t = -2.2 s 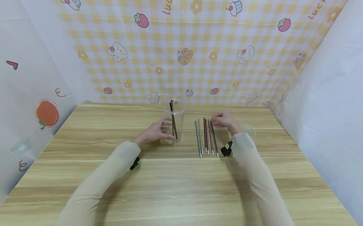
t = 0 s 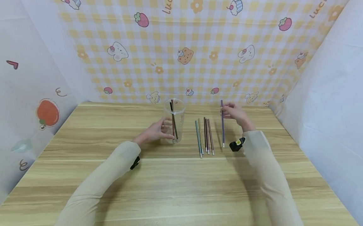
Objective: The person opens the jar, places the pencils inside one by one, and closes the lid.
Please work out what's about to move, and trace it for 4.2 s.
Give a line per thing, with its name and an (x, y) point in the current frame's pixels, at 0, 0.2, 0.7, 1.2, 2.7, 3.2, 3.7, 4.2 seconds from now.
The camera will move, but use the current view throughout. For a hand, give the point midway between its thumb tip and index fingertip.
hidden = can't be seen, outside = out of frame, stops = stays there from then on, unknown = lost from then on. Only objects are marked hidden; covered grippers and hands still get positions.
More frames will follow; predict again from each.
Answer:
blue-purple striped pencil: (223, 124) (220, 120) (211, 109) (203, 91) (185, 91) (179, 105) (177, 108) (176, 115)
right hand: (221, 107) (219, 103) (209, 91) (203, 72) (185, 75) (174, 88) (174, 91) (172, 98)

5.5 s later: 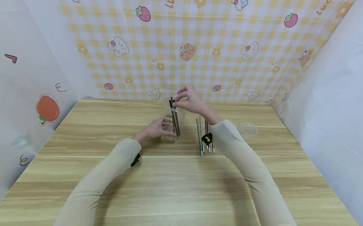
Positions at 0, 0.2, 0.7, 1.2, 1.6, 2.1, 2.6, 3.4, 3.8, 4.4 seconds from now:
red striped pencil: (213, 142) (213, 142) (213, 142) (213, 142) (213, 142) (213, 142) (215, 136) (222, 127) (219, 113) (210, 87)
right hand: (172, 104) (172, 103) (174, 98) (192, 93) (204, 106) (210, 120) (210, 124) (218, 111) (218, 94) (213, 66)

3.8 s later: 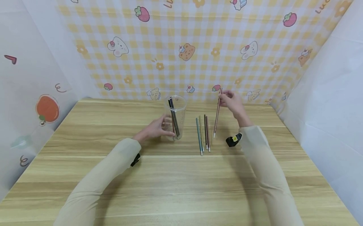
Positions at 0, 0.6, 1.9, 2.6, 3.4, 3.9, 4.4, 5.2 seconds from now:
red striped pencil: (218, 112) (208, 86) (183, 98) (176, 114) stops
right hand: (217, 94) (212, 66) (181, 80) (170, 98) (167, 106) (167, 104) (174, 95) (200, 99)

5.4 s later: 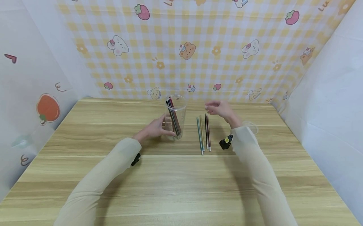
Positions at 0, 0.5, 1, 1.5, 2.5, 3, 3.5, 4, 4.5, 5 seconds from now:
dark pink pencil: (209, 133) (209, 133) (210, 134) (209, 134) (211, 102) (214, 78) (198, 83) (182, 101) (179, 111) (179, 116)
right hand: (204, 106) (206, 119) (205, 126) (206, 125) (213, 90) (223, 62) (206, 71) (186, 90) (183, 94) (182, 97)

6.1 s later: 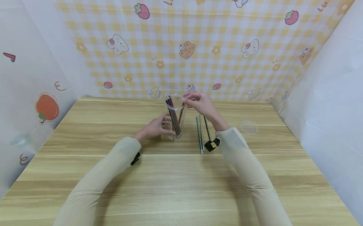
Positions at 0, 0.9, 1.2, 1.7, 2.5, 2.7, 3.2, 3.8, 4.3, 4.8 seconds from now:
black striped pencil: (208, 132) (208, 132) (208, 132) (208, 132) (212, 132) (212, 132) (216, 128) (217, 125) (217, 122) (214, 113)
right hand: (181, 101) (197, 92) (203, 105) (205, 119) (205, 120) (206, 119) (213, 114) (216, 109) (215, 105) (213, 95)

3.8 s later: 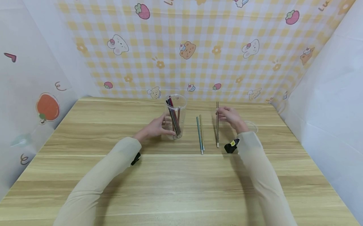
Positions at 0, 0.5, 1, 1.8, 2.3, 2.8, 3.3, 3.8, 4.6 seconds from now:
black striped pencil: (218, 125) (217, 122) (215, 114) (209, 87) (208, 77) (190, 91) (178, 106) (177, 113) (176, 118)
right hand: (216, 110) (216, 106) (214, 95) (218, 72) (221, 64) (198, 77) (182, 92) (177, 98) (173, 101)

